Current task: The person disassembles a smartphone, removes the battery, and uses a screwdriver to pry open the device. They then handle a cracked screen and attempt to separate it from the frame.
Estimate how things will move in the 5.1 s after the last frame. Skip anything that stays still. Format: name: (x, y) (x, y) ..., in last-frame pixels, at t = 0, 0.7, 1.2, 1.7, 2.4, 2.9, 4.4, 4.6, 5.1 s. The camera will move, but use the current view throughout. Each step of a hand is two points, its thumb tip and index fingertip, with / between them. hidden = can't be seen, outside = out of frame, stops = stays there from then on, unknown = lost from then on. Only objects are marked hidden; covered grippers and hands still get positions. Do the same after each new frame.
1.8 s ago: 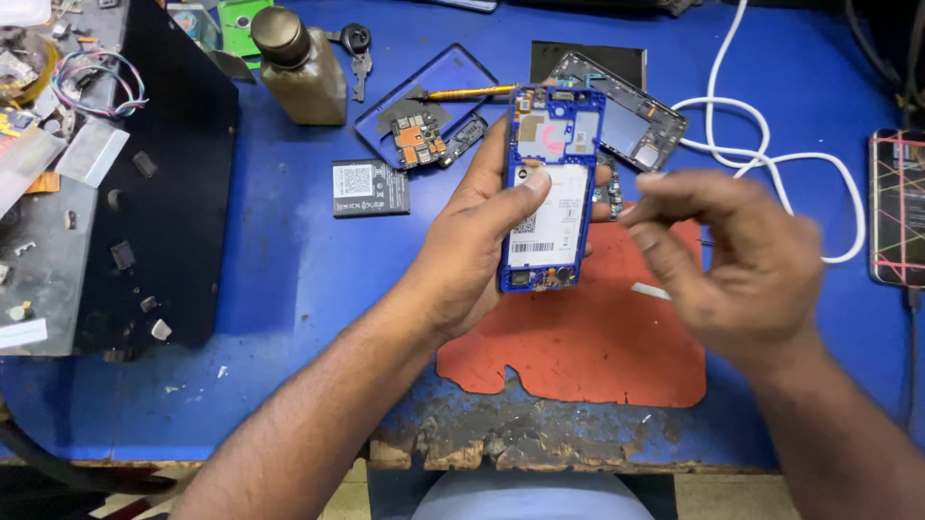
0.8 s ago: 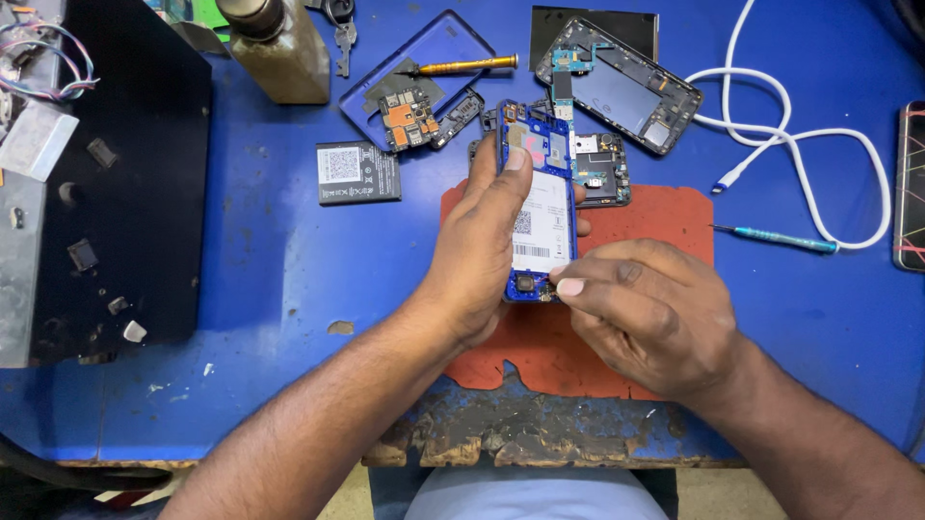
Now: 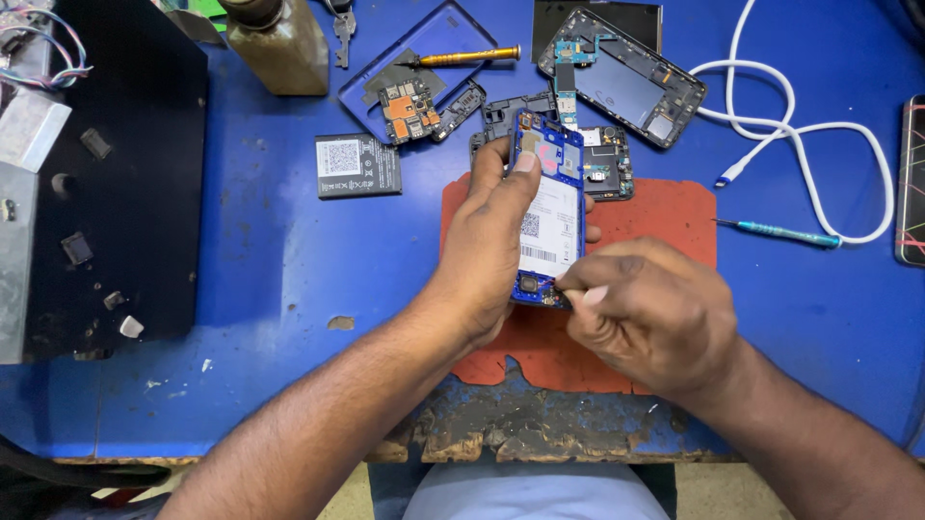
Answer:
opened blue smartphone with white label: (548, 211) (561, 205) (554, 198) (541, 192) (564, 162) stops
left hand: (525, 154)/(546, 142) (531, 163)/(557, 138) (524, 155)/(546, 133) (511, 161)/(529, 157) (552, 257)/(539, 117) (557, 256)/(542, 119) (558, 256)/(539, 122) (560, 255)/(537, 123) (562, 250)/(526, 119)
right hand: (560, 294)/(591, 291) (575, 268)/(608, 243) (585, 278)/(571, 270) (595, 291)/(565, 275) (603, 267)/(582, 257) (591, 251)/(596, 238) (580, 263)/(573, 256) (580, 266)/(570, 255) (588, 264)/(575, 258)

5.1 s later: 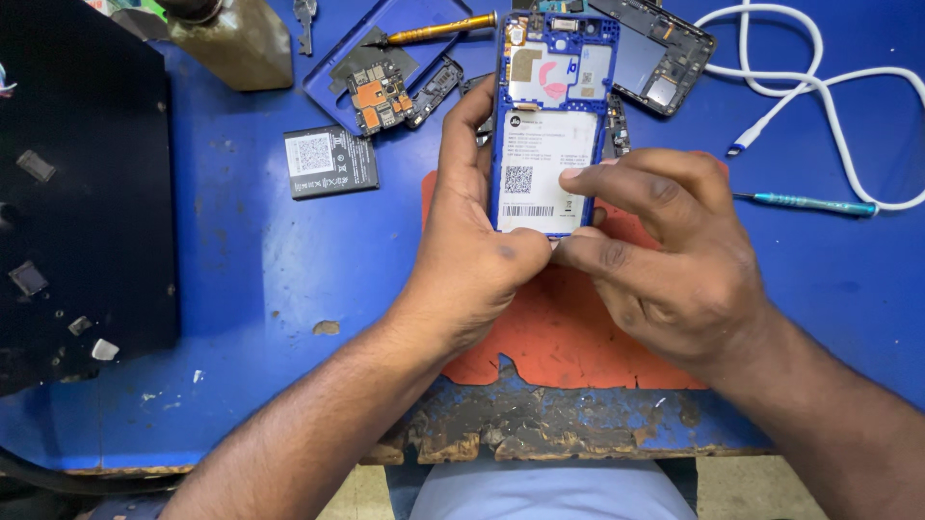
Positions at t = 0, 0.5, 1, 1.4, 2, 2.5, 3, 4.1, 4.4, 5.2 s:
opened blue smartphone with white label: (551, 137) (534, 123) (540, 124) (527, 111) (529, 115) (528, 106) (558, 138) (610, 204) (579, 224) (533, 245)
left hand: (553, 232)/(506, 82) (532, 228)/(492, 74) (536, 231)/(489, 69) (535, 225)/(491, 56) (541, 226)/(490, 52) (527, 242)/(493, 34) (543, 177)/(530, 72) (583, 208)/(610, 133) (574, 227)/(599, 177) (540, 284)/(540, 193)
right hand: (584, 246)/(567, 243) (601, 248)/(567, 225) (573, 250)/(560, 220) (624, 225)/(587, 212) (618, 206)/(604, 204) (639, 192)/(643, 180) (644, 188)/(651, 170) (651, 198)/(675, 167) (799, 97)/(809, 74) (679, 262)/(700, 240)

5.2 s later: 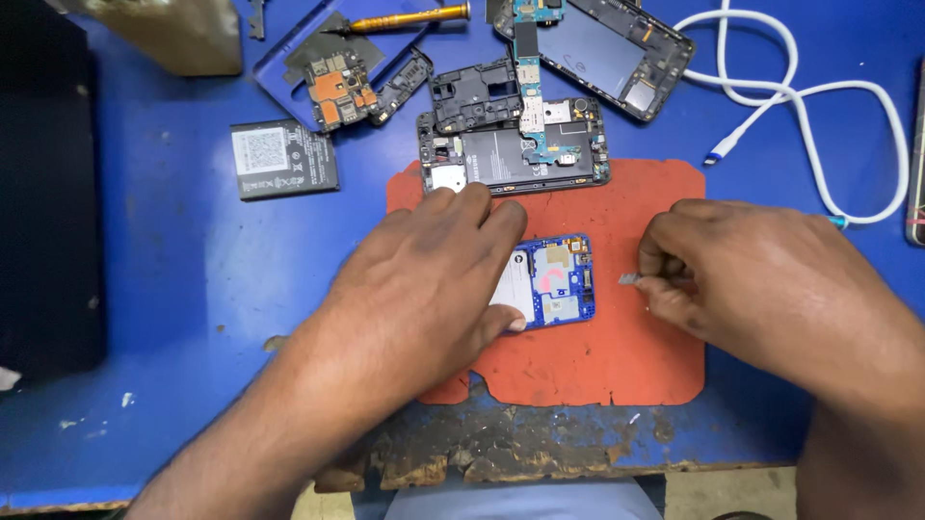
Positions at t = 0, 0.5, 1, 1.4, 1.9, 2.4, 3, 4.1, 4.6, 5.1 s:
opened blue smartphone with white label: (503, 286) (506, 284) (515, 285) (523, 287) (527, 289) (542, 274) (550, 274) (566, 261) (566, 281) (565, 280)
thin metal blade: (636, 279) (648, 281) (618, 221) (581, 229) (557, 225) (541, 232) (540, 241) (538, 271) stops
left hand: (510, 325)/(511, 231) (510, 348)/(500, 241) (518, 351)/(504, 247) (523, 352)/(506, 243) (536, 344)/(494, 267) (537, 338)/(497, 271) (533, 337)/(502, 269) (536, 321)/(514, 266) (544, 325)/(513, 264) (543, 330)/(514, 264)
right hand: (648, 295)/(668, 272) (660, 303)/(661, 272) (643, 241)/(632, 198) (623, 261)/(607, 234) (611, 280)/(604, 262) (605, 303)/(583, 265) (600, 306)/(577, 265) (605, 308)/(599, 282) (612, 302)/(586, 271) (611, 296)/(587, 267)

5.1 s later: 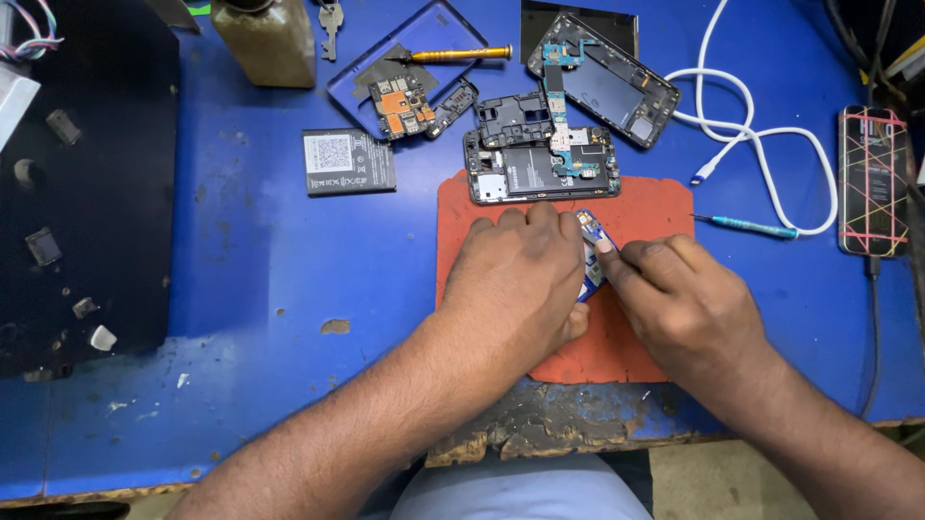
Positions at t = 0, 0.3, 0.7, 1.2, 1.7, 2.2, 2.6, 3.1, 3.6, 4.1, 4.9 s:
opened blue smartphone with white label: (588, 266) (589, 252) (591, 241) (590, 250) (587, 269) (586, 271) (585, 271) (590, 247) (589, 241) (590, 243) (564, 293)
thin metal blade: (594, 238) (591, 239) (589, 241) (587, 246) (597, 239) (596, 242) (592, 243) (590, 242) hidden hidden (621, 263)
left hand: (568, 312)/(545, 253) (568, 312)/(545, 254) (564, 296)/(549, 256) (561, 312)/(544, 257) (573, 316)/(547, 252) (569, 317)/(543, 256) (571, 319)/(544, 259) (566, 306)/(547, 260) (560, 290)/(548, 258) (561, 305)/(551, 257) (542, 340)/(556, 271)
right hand: (626, 278)/(607, 253) (624, 291)/(602, 255) (620, 293)/(611, 274) (625, 287)/(627, 272) (628, 285)/(608, 257) (629, 279)/(610, 250) (627, 286)/(604, 249) (613, 290)/(606, 267) (618, 290)/(616, 277) (620, 282)/(623, 274) (643, 277)/(641, 261)

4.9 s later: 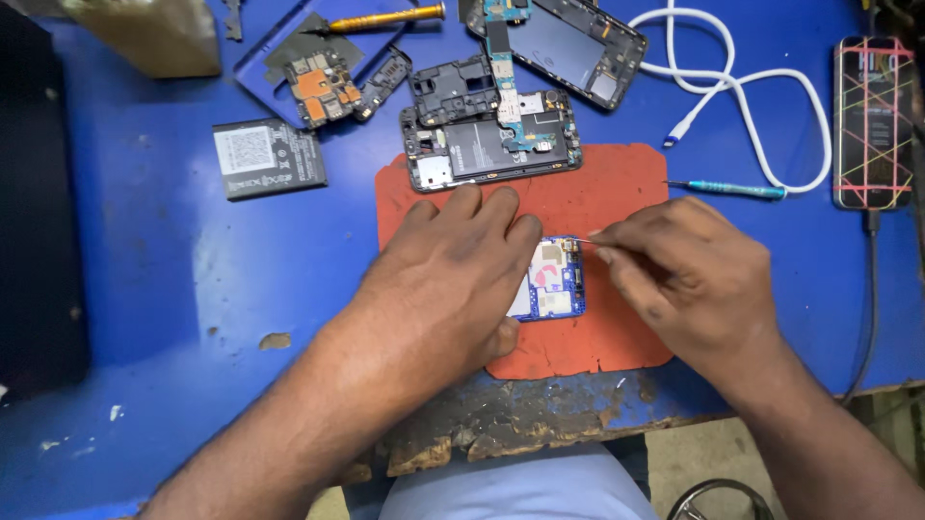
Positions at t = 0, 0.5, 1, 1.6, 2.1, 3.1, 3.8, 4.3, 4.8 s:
opened blue smartphone with white label: (520, 280) (523, 279) (535, 282) (544, 282) (536, 281) (519, 300) stops
thin metal blade: (585, 240) (573, 244) (564, 253) (571, 227) (573, 240) (576, 264) stops
right hand: (610, 253)/(607, 237) (595, 271)/(588, 246) (592, 278)/(590, 264) (588, 243)/(586, 236) (621, 234)/(619, 214) (598, 271)/(592, 252) stops

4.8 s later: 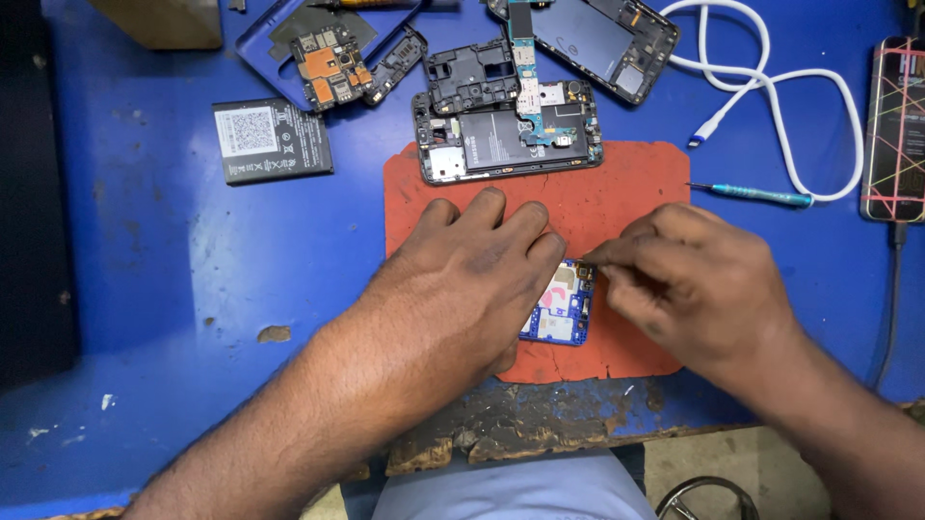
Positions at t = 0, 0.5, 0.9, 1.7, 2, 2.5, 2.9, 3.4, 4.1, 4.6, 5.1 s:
right hand: (608, 276)/(602, 252) (603, 290)/(597, 261) (606, 287)/(594, 258) (608, 276)/(599, 252) (605, 293)/(596, 264) (599, 290)/(593, 262) (595, 286)/(588, 259) (603, 272)/(580, 247) (603, 263)/(586, 244) (601, 284)/(594, 260) (596, 291)/(592, 263)

